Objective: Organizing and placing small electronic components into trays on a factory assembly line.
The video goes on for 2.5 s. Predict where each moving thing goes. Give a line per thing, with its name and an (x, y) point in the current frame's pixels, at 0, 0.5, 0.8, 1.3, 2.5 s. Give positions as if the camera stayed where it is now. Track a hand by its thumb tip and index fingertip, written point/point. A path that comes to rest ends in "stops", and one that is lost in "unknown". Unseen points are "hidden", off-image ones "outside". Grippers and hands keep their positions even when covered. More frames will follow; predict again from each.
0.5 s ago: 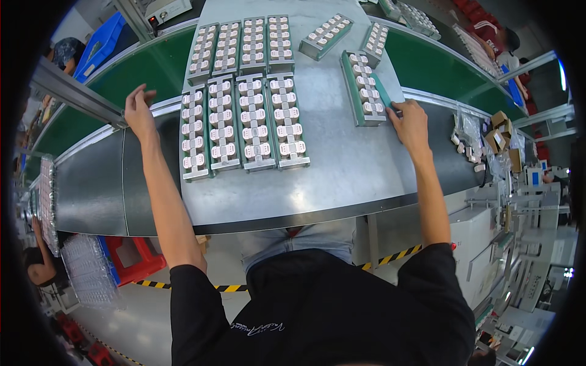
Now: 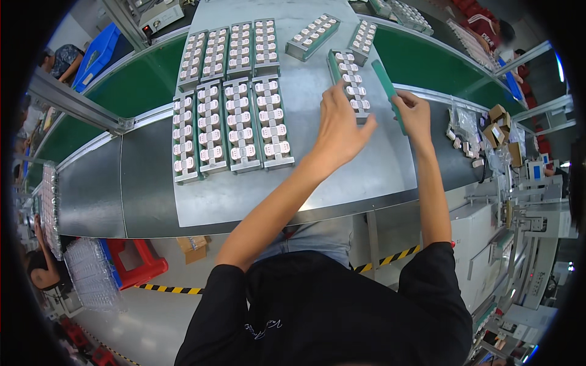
metal tray of white components: (350, 84) (353, 84) (351, 86) (351, 87) (352, 131)
flat green strip: (388, 91) (373, 85) (365, 82) hidden hidden
left hand: (370, 116)/(341, 83) (368, 123)/(342, 85) (368, 124)/(342, 86) (371, 127)/(343, 85) (348, 175)/(333, 124)
right hand: (394, 98)/(394, 92) (379, 94)/(376, 88) (368, 87)/(365, 82) (370, 95)/(363, 81) (378, 119)/(381, 103)

